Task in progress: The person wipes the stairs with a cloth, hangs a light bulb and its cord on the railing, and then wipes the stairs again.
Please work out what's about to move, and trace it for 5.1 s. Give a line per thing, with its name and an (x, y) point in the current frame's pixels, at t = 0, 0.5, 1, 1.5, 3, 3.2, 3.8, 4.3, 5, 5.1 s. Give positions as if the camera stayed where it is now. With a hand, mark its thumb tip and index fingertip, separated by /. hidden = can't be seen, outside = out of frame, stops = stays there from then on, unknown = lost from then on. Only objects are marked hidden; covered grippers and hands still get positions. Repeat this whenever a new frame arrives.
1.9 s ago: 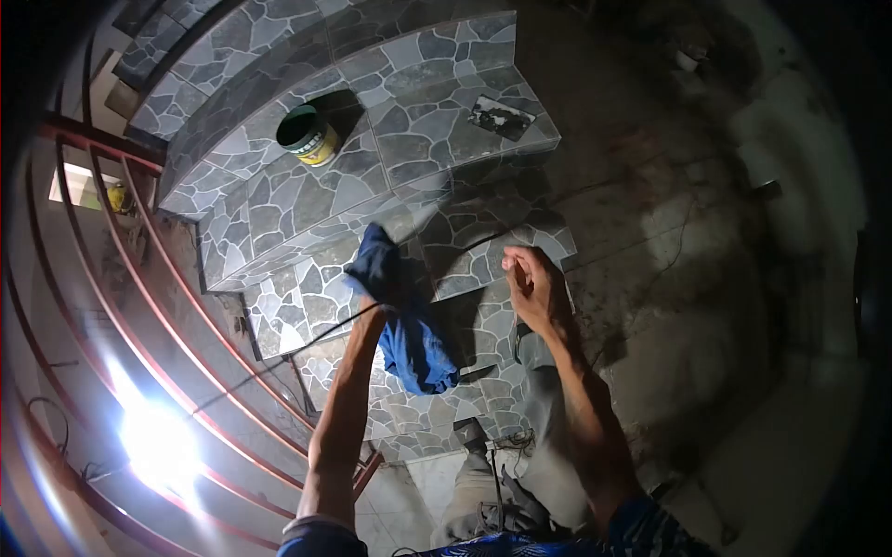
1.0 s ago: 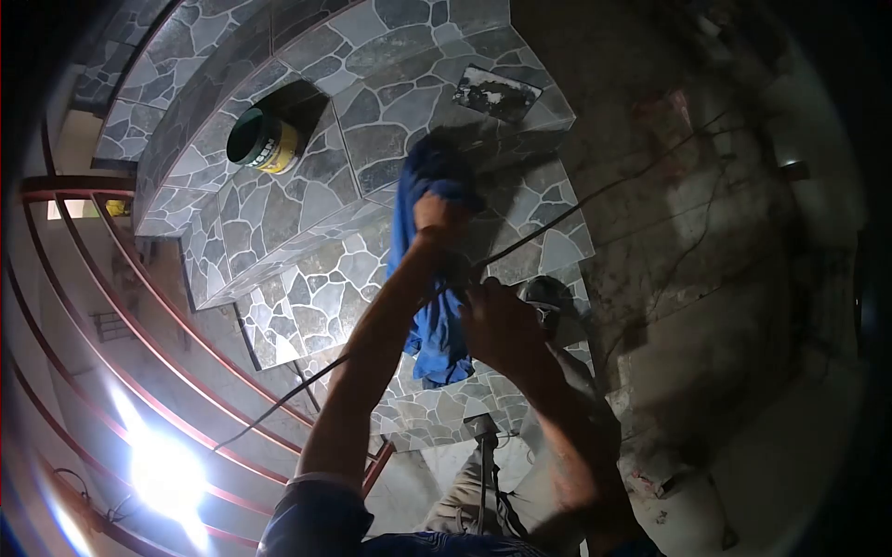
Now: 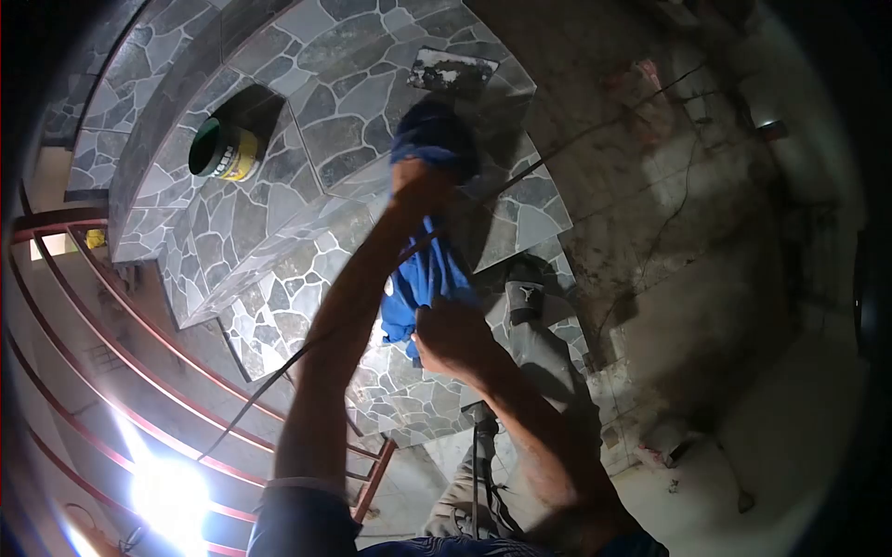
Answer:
blue cloth: (425, 237) (424, 262) (419, 273) (426, 267) (475, 235) (479, 233) (486, 229) (500, 220) stops
left hand: (445, 163)/(440, 136) (438, 242)/(431, 223) (438, 227)/(442, 213) (456, 220)/(441, 219) (493, 173)/(496, 165) (496, 169)/(501, 160) (506, 163)/(512, 148) (537, 142)/(543, 128) (521, 160)/(531, 146) (521, 165)/(530, 156)
right hand: (420, 334)/(433, 327) (467, 326)/(477, 316) (489, 309)/(499, 297) (488, 296)/(494, 287) (506, 289)/(510, 288) (495, 303)/(499, 296) (518, 293)/(521, 285) (523, 286)/(528, 282) (541, 270)/(545, 267) (543, 269)/(547, 267)

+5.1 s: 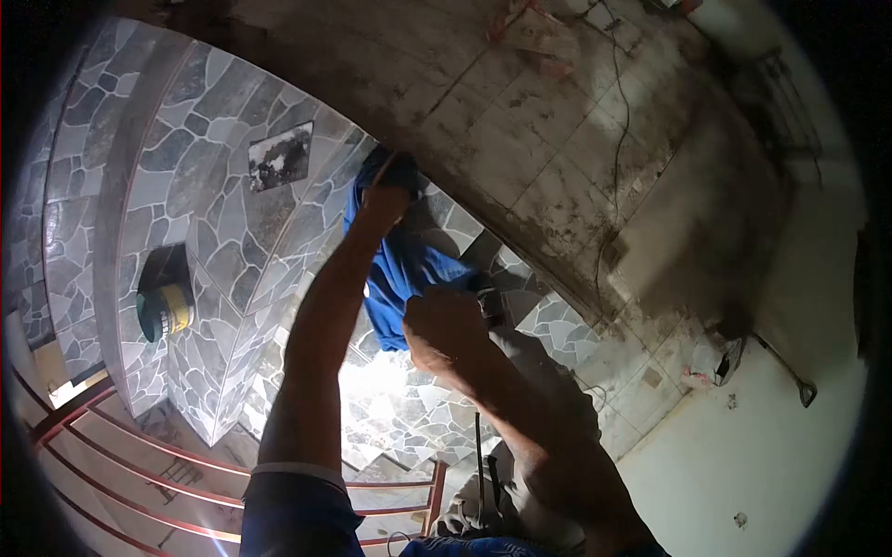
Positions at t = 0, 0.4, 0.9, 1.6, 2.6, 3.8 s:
blue cloth: (401, 260) (410, 258) (424, 242) (342, 342) (377, 281) (355, 384)
left hand: (402, 193)/(409, 176) (417, 184)/(414, 177) (453, 271)/(450, 267) (373, 313)/(366, 319) (399, 273)/(399, 266) (364, 380)/(362, 379)
right hand: (422, 325)/(426, 321) (413, 323)/(415, 319) (413, 320)/(418, 311) (402, 364)/(408, 347) (375, 400)/(378, 389) (362, 433)/(363, 415)

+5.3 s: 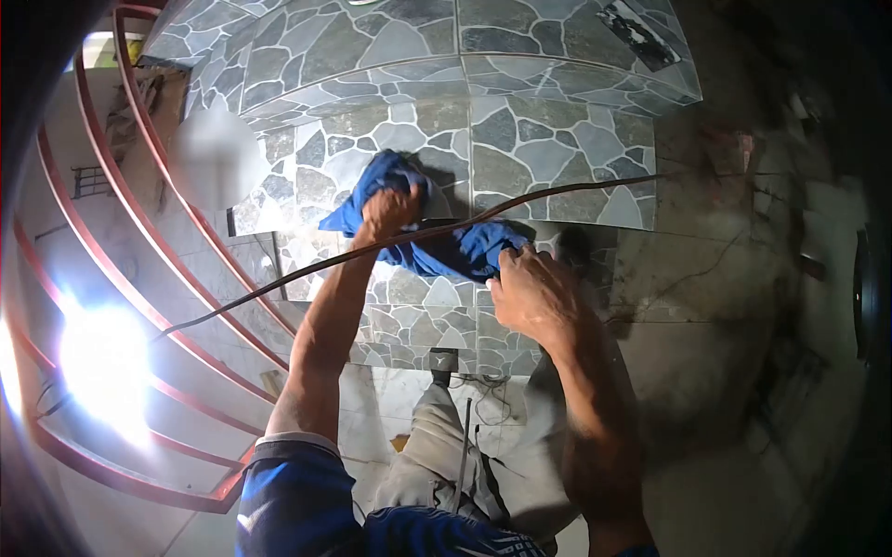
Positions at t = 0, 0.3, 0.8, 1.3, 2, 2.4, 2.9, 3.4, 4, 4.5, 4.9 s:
blue cloth: (418, 223) (461, 213) (441, 217) (430, 234) (449, 253) stops
black light bulb cord: (397, 241) (397, 241) (397, 241) (397, 241) (397, 241) (397, 241) (397, 241) (65, 168) (49, 181) (55, 159) (64, 161)
left hand: (419, 204)/(415, 189) (522, 220)/(515, 221) (484, 231)/(484, 226) (427, 236)/(425, 227) (311, 360)/(330, 333) (184, 509)/(203, 505) (98, 504)/(91, 498) (75, 481)/(68, 483) (75, 482)/(68, 482) unknown
right hand: (496, 282)/(513, 270) (506, 291)/(522, 279) (501, 289)/(518, 273) (481, 295)/(500, 277) (296, 413)/(296, 380) (310, 408)/(331, 386) unknown

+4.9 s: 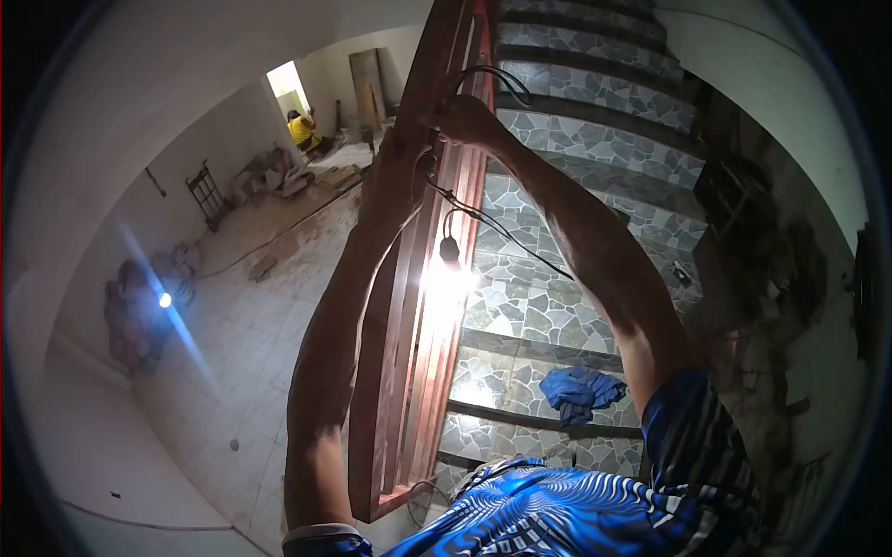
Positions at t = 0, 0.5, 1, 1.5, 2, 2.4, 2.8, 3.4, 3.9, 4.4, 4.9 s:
black light bulb cord: (439, 167) (435, 177) (443, 189) (448, 185) (446, 177) (452, 181) (449, 172) (451, 183) (457, 179) (452, 194) (474, 189)
left hand: (424, 163)/(428, 144) (424, 173)/(434, 158) (423, 165)/(427, 159) (422, 166)/(425, 138) (424, 163)/(407, 132) (425, 164)/(400, 134) (424, 158)/(402, 129) (430, 155)/(437, 134) (432, 168)/(434, 134) (431, 166)/(435, 136) (441, 178)/(442, 134)
right hand: (421, 122)/(437, 122) (425, 158)/(428, 161) (438, 180)/(434, 170) (432, 173)/(439, 172) (433, 160)/(440, 164) (440, 161)/(448, 174) (446, 154)/(442, 161) (458, 153)/(449, 162) (458, 153)/(455, 143) (483, 157)/(479, 165) (483, 161)/(479, 156)

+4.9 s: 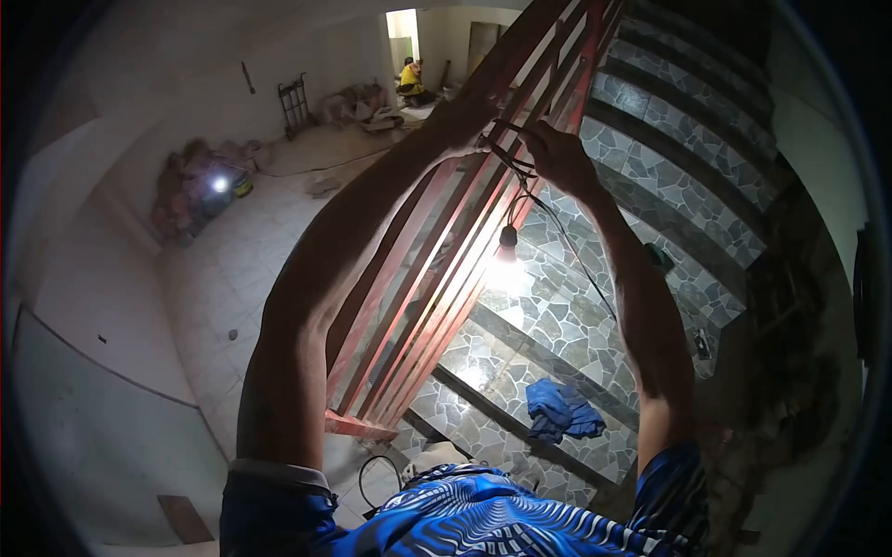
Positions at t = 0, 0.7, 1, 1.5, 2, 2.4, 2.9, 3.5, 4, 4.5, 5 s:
black light bulb cord: (511, 160) (471, 137) (466, 132) (492, 123) (515, 115) (502, 118) (477, 117) (468, 125) (475, 127) (492, 141) (503, 131)
left hand: (488, 143)/(500, 105) (384, 162)/(389, 151) (398, 135)/(406, 125) (477, 126)/(486, 109) (470, 125)/(476, 109) (471, 126)/(473, 105) (465, 134)/(467, 105) (541, 182)/(540, 157) (560, 190)/(563, 174) (584, 209)/(594, 188) (356, 158)/(358, 143)
right hand: (524, 136)/(523, 132) (525, 95)/(524, 91) (513, 73)/(516, 71) (533, 68)/(538, 90) (621, 142)/(616, 166) (671, 199)/(661, 197) (691, 220)/(683, 227) (671, 241)/(650, 252) (630, 253)/(621, 265) (602, 207)/(597, 245) (623, 184)/(621, 221)

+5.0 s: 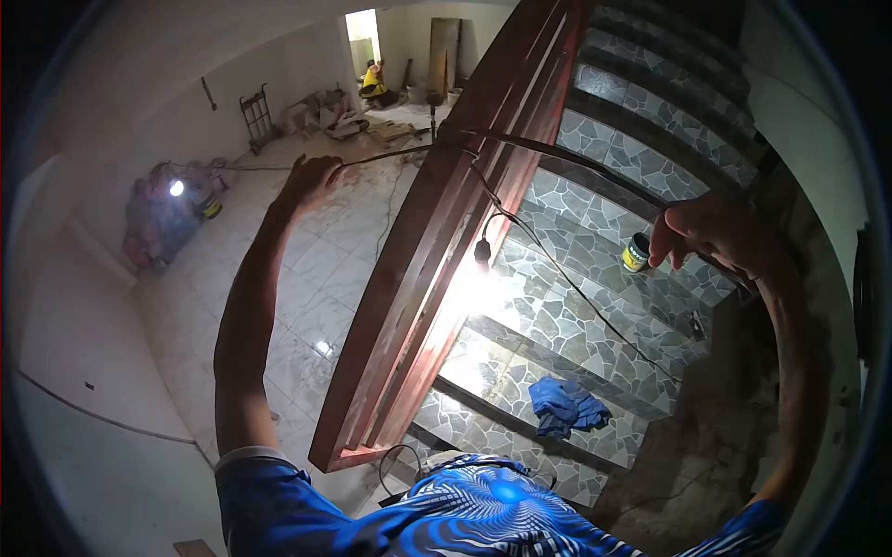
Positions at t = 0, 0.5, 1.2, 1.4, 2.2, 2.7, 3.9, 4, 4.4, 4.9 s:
black light bulb cord: (523, 143) (529, 149) (517, 155) (525, 157) (490, 153) (533, 151) (501, 228) (510, 256) (517, 277) (497, 263)
left hand: (341, 175)/(342, 158) (388, 121)/(394, 114) (399, 139)/(404, 131) (404, 148)/(413, 132) (457, 164)/(393, 121) (468, 171)/(448, 112) (463, 146)/(459, 137) (462, 146)/(459, 132) stops
right hand: (675, 217)/(665, 250) (751, 274)/(720, 262) (757, 321)/(748, 326) (763, 317)/(765, 338) (782, 331)/(774, 339) (792, 336)/(786, 328) (619, 454)/(619, 444) (606, 444)/(608, 435) (649, 304)/(651, 294) (557, 195)/(555, 176)

